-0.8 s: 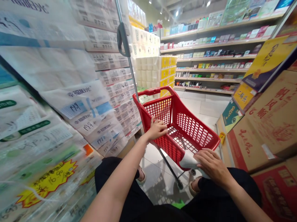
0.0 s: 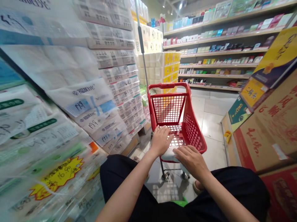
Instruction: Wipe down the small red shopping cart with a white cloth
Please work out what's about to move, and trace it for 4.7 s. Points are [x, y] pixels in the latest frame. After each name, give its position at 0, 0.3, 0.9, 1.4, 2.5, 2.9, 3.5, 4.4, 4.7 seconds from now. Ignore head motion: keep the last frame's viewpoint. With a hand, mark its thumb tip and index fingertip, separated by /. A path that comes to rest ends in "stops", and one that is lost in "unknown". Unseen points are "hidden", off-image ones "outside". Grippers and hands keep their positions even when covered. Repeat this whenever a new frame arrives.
small red shopping cart: [174, 122] [172, 121] [169, 121] [166, 120] [173, 121] stops
white cloth: [171, 154] [187, 151] [174, 150] [179, 145] [185, 128] [179, 147] [184, 127] [180, 152] [183, 132]
left hand: [173, 135]/[173, 134] [175, 139]/[174, 137] [173, 148]/[173, 150] [169, 145]/[165, 147] [172, 145]/[167, 146] [171, 146]/[164, 146] [166, 146]/[161, 148] [165, 149]/[159, 149] [164, 149]/[158, 149]
right hand: [177, 156]/[175, 152] [193, 152]/[190, 148] [178, 151]/[173, 145] [185, 144]/[181, 143] [193, 125]/[187, 122] [186, 151]/[181, 144] [190, 121]/[187, 120] [184, 145]/[180, 144] [188, 126]/[184, 126]

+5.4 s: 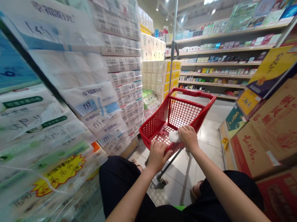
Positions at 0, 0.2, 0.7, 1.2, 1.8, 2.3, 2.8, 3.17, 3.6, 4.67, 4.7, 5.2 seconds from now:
small red shopping cart: [174, 125] [178, 125] [184, 127] [182, 126] [182, 126] [181, 125] [182, 125] [182, 125] [181, 127] [181, 125] stops
white cloth: [175, 136] [177, 138] [194, 131] [170, 142] [166, 145] [194, 129] [175, 139] [166, 143] [199, 127] [158, 147] [158, 147] [183, 135]
left hand: [170, 151]/[168, 149] [169, 150]/[165, 152] [164, 148]/[160, 151] [159, 148]/[157, 151] [157, 150]/[156, 151] [159, 148]/[152, 151] [155, 145]/[150, 150] [157, 147]/[151, 151] stops
right hand: [179, 131]/[178, 133] [181, 133]/[180, 134] [198, 129]/[195, 124] [172, 141]/[174, 139] [168, 144]/[170, 141] [194, 129]/[194, 126] [174, 137]/[178, 136] [168, 141]/[170, 140] [202, 126]/[197, 121] [158, 150]/[155, 141] [158, 150]/[155, 142] [186, 133]/[184, 130]

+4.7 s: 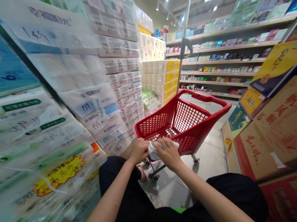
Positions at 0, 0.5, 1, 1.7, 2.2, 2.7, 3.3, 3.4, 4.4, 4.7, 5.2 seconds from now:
white cloth: [155, 149] [181, 136] [158, 149] [198, 126] [190, 129] [156, 148] [168, 140] [166, 140] [165, 140] [180, 134] [176, 133]
left hand: [153, 149]/[149, 153] [154, 149]/[148, 153] [154, 150]/[150, 153] [152, 148]/[146, 151] [148, 146]/[142, 149] [150, 147]/[151, 145] [162, 137]/[160, 138] [161, 137]/[160, 136] [164, 142]/[161, 142] [162, 142]/[159, 143] [168, 136]/[166, 136]
right hand: [156, 151]/[153, 143] [185, 134]/[183, 131] [159, 148]/[158, 143] [205, 124]/[198, 120] [194, 128]/[190, 122] [162, 144]/[158, 140] [172, 133]/[169, 129] [166, 137]/[163, 130] [165, 141]/[164, 136] [181, 133]/[180, 130] [177, 132]/[177, 129]

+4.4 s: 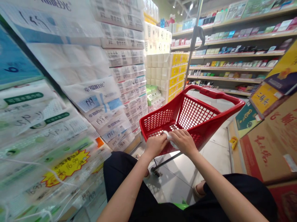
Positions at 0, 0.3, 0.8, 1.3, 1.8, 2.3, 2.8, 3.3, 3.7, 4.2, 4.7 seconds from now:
white cloth: [170, 138] [186, 133] [182, 132] [172, 131] [184, 131] [182, 132] [170, 140] [175, 138] [164, 145] [189, 135] [174, 152]
left hand: [169, 141]/[166, 140] [167, 140]/[164, 141] [174, 134]/[171, 134] [171, 136]/[170, 130] [169, 136]/[169, 131] [163, 140]/[158, 142] [163, 143]/[158, 144] [165, 145]/[162, 142] [163, 145]/[161, 137] [169, 146]/[164, 139] [174, 159]/[174, 146]
right hand: [170, 139]/[169, 134] [187, 132]/[186, 129] [183, 130]/[184, 128] [173, 135]/[171, 131] [188, 132]/[186, 128] [183, 131]/[182, 129] [173, 139]/[171, 135] [176, 137]/[174, 135] [165, 144]/[164, 141] [193, 132]/[190, 129] [175, 150]/[172, 147]

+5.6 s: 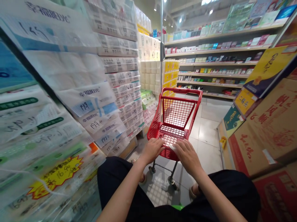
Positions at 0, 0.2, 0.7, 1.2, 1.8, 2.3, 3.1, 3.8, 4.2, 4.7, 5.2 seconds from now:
white cloth: [174, 149] [180, 146] [173, 145] [188, 148] [177, 151] [186, 149] [182, 141] [176, 157] [168, 148] [155, 139] [169, 144]
left hand: [166, 148]/[166, 145] [162, 146]/[161, 143] [170, 148]/[166, 147] [171, 152]/[167, 151] [171, 152]/[168, 151] [169, 155]/[167, 151] [170, 153]/[169, 149] [176, 150]/[179, 144] [167, 150]/[172, 144] [151, 142]/[152, 136] [171, 153]/[175, 151]
right hand: [176, 150]/[174, 147] [183, 149]/[180, 141] [174, 145]/[174, 145] [190, 149]/[187, 144] [177, 152]/[174, 146] [189, 152]/[187, 147] [189, 147]/[190, 144] [184, 148]/[182, 149] [180, 148]/[178, 148] stops

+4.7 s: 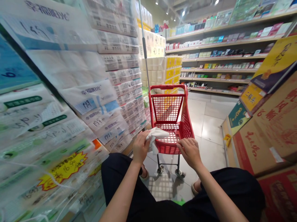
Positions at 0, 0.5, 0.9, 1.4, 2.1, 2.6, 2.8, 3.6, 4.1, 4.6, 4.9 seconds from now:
small red shopping cart: [170, 120] [170, 120] [170, 120] [172, 120] [175, 120] [177, 122] [177, 122] [176, 121] [175, 121] [174, 121] [173, 122]
white cloth: [156, 136] [170, 141] [154, 132] [159, 141] [159, 131] [169, 140] [165, 132] [169, 134] [164, 125] [160, 123] [166, 128]
left hand: [152, 139]/[153, 133] [171, 150]/[176, 148] [151, 144]/[156, 142] [160, 153]/[164, 149] [158, 141]/[164, 135] [175, 156]/[184, 149] [171, 144]/[178, 139] [183, 148]/[188, 143] [172, 135]/[178, 131] [172, 133]/[177, 128] [182, 140]/[188, 134]
right hand: [179, 145]/[178, 145] [180, 144]/[178, 144] [179, 145]/[177, 144] [183, 145]/[181, 145] [190, 144]/[187, 146] [200, 142]/[199, 147] [202, 142]/[202, 148] [191, 143]/[189, 141] [188, 146]/[187, 144] [192, 145]/[190, 145] [187, 141]/[188, 142]

